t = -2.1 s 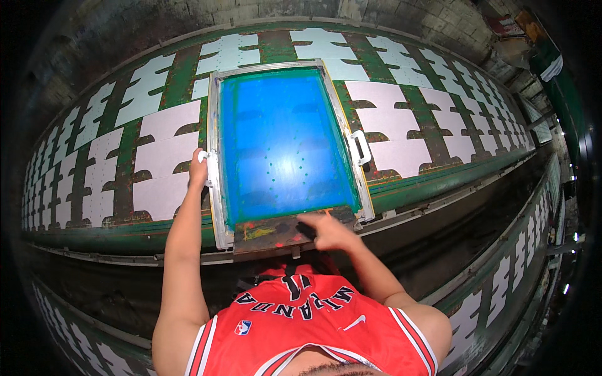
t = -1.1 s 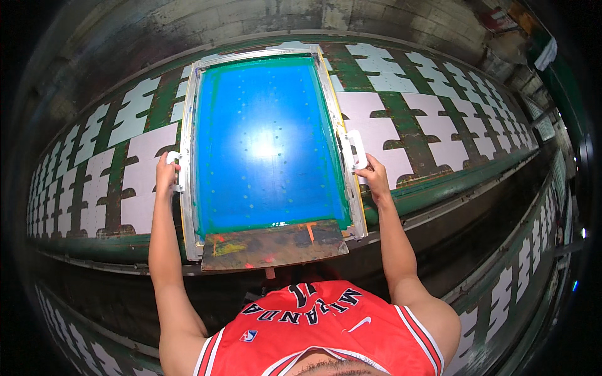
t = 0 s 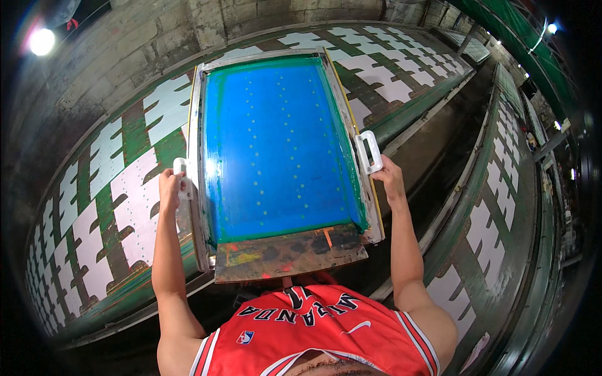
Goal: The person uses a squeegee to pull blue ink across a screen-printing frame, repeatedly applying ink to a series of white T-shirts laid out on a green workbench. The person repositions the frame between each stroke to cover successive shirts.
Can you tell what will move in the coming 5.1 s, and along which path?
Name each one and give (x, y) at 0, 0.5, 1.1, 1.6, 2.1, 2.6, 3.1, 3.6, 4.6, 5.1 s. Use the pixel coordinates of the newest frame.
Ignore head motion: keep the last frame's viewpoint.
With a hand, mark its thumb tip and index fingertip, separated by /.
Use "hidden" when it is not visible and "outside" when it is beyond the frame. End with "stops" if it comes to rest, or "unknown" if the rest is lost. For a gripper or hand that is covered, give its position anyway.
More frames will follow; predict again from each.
blue mesh screen-printing frame with white handles: (280, 149) (313, 138) (297, 122) (291, 112) (295, 103) (305, 104) (313, 107) (319, 108) stops
paint-stained wooden squeegee: (290, 255) (319, 238) (322, 204) (330, 183) (339, 162) (352, 158) (358, 161) (364, 159) (359, 156) (360, 154)
left hand: (181, 173)/(181, 172) (215, 151)/(214, 151) (211, 149)/(207, 144) (213, 151)/(209, 148) (231, 137)/(224, 136) (253, 139)/(247, 140) (266, 140)/(260, 142) (274, 136)/(267, 137) (274, 139)/(260, 129) (276, 135)/(264, 126)
right hand: (375, 174)/(371, 163) (400, 166)/(397, 156) (374, 128)/(372, 122) (363, 103)/(359, 99) (361, 90)/(358, 88) (368, 94)/(364, 91) (374, 96)/(372, 96) (377, 96)/(374, 96) (380, 141)/(373, 136) (379, 139)/(373, 136)

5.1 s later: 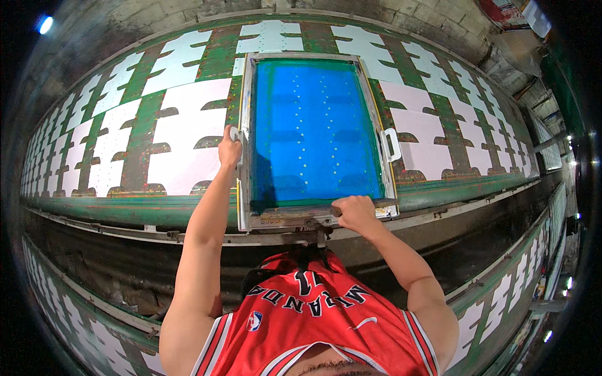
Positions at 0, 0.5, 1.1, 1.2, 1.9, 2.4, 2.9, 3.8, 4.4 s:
paint-stained wooden squeegee: (322, 211) (325, 193) (314, 97) (315, 87) (306, 59) (304, 98) (318, 195) (320, 166) (314, 62)
right hand: (342, 214)/(337, 206) (336, 200)/(332, 187) (322, 98)/(322, 95) (321, 88)/(320, 85) (315, 60)/(313, 59) (315, 96)/(312, 94) (330, 201)/(328, 191) (335, 163)/(331, 159) (324, 64)/(318, 59)

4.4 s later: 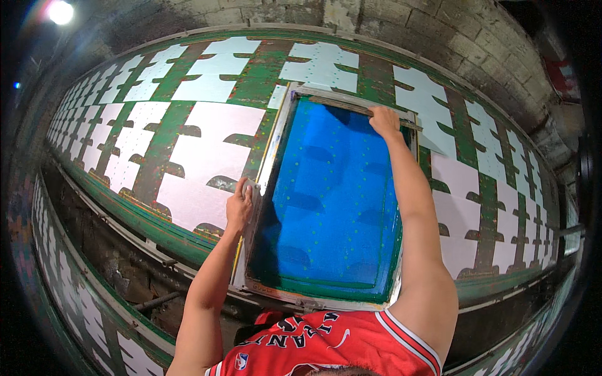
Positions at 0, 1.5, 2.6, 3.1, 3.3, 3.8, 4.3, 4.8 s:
blue mesh screen-printing frame with white handles: (331, 196) (331, 196) (344, 204) (345, 201) (345, 202) (408, 215) (486, 273) (499, 282)
paint-stained wooden squeegee: (365, 111) (328, 282) (321, 295) (326, 292) (326, 291) (363, 309) (431, 336) (446, 335)
left hand: (250, 187)/(245, 179) (255, 183)/(249, 169) (244, 185)/(242, 172) (243, 182)/(241, 168) (240, 179)/(240, 165) (284, 166)/(283, 147) (433, 226)/(430, 204) (473, 235)/(471, 215)
right hand: (375, 119)/(370, 111) (335, 302)/(337, 287) (412, 247)/(422, 237) (412, 245)/(420, 236) (411, 242)/(418, 234) (464, 264)/(468, 251) (503, 310)/(504, 304) (504, 320)/(505, 315)

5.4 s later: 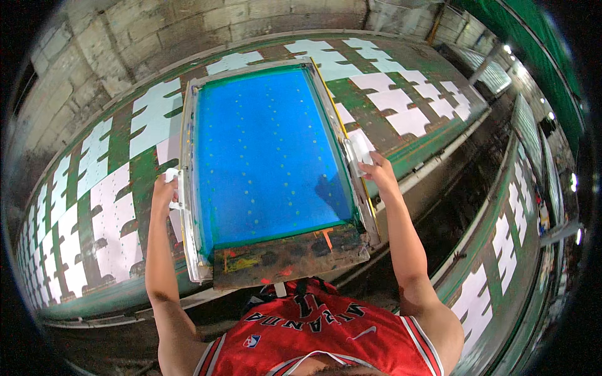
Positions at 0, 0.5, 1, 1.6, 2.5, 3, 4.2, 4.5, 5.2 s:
blue mesh screen-printing frame with white handles: (269, 158) (248, 143) (282, 127) (305, 132) (309, 133) (312, 134) stops
paint-stained wooden squeegee: (290, 258) (290, 230) (328, 202) (351, 203) (358, 200) (360, 199) (365, 191) (360, 180) (366, 190)
left hand: (176, 179)/(176, 178) (164, 184)/(161, 180) (207, 164)/(203, 161) (236, 165)/(230, 160) (244, 165)/(235, 162) (250, 164)/(242, 163) (254, 163)/(241, 156) stops
right hand: (359, 162)/(369, 154) (335, 127)/(343, 119) (361, 117)/(360, 114) (376, 127)/(377, 124) (382, 128)/(381, 124) (384, 126)/(382, 123) (384, 198)/(375, 189) (368, 182)/(366, 176) (375, 192)/(371, 184)

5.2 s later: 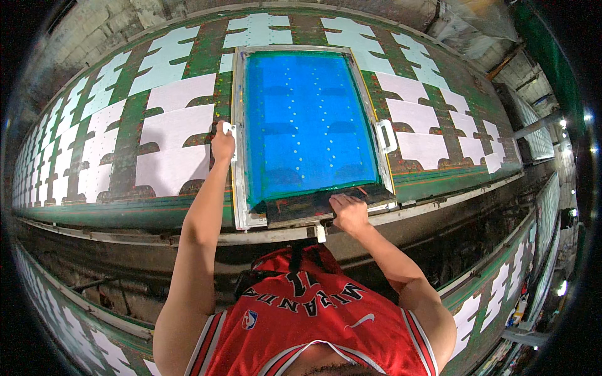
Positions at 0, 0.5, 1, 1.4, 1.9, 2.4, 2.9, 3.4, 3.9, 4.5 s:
paint-stained wooden squeegee: (329, 205) (317, 127) (302, 66) (304, 52) (306, 71) (319, 148) (320, 212) (319, 209) (319, 209) (323, 210)
left hand: (229, 132)/(222, 121) (228, 136)/(220, 125) (227, 140)/(219, 129) (227, 140)/(219, 130) (226, 141)/(218, 129) (227, 135)/(219, 124) (227, 132)/(219, 122) (223, 131)/(212, 124) (220, 133)/(211, 130) (214, 130)/(208, 130)
right hand: (337, 212)/(335, 202) (323, 131)/(320, 125) (308, 69)/(308, 67) (312, 55)/(310, 52) (311, 72)/(311, 71) (323, 151)/(324, 149) (326, 224)/(325, 212) (381, 172)/(383, 158) (383, 146)/(383, 146) (383, 147)/(382, 144)

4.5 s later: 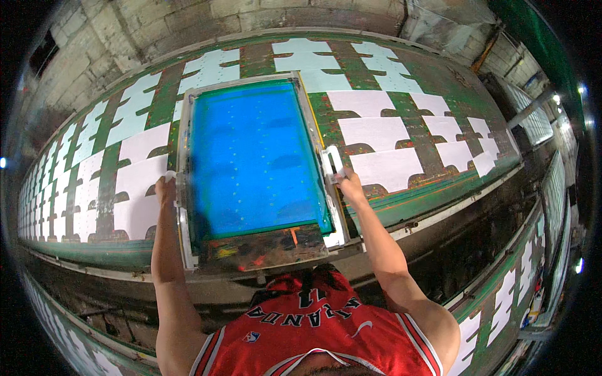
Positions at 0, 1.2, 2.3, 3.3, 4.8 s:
blue mesh screen-printing frame with white handles: (252, 160) (412, 158) (399, 134) (420, 126) (430, 135)
paint-stained wooden squeegee: (266, 251) (442, 243) (443, 200) (466, 179) (455, 190)
left hand: (172, 177)/(168, 177) (352, 135)/(348, 138) (336, 133)/(333, 131) (392, 134)/(382, 129) (399, 144)/(393, 142)
right hand: (336, 176)/(337, 172) (482, 199)/(482, 192) (462, 154)/(462, 149) (474, 140)/(471, 137) (478, 154)/(476, 147)

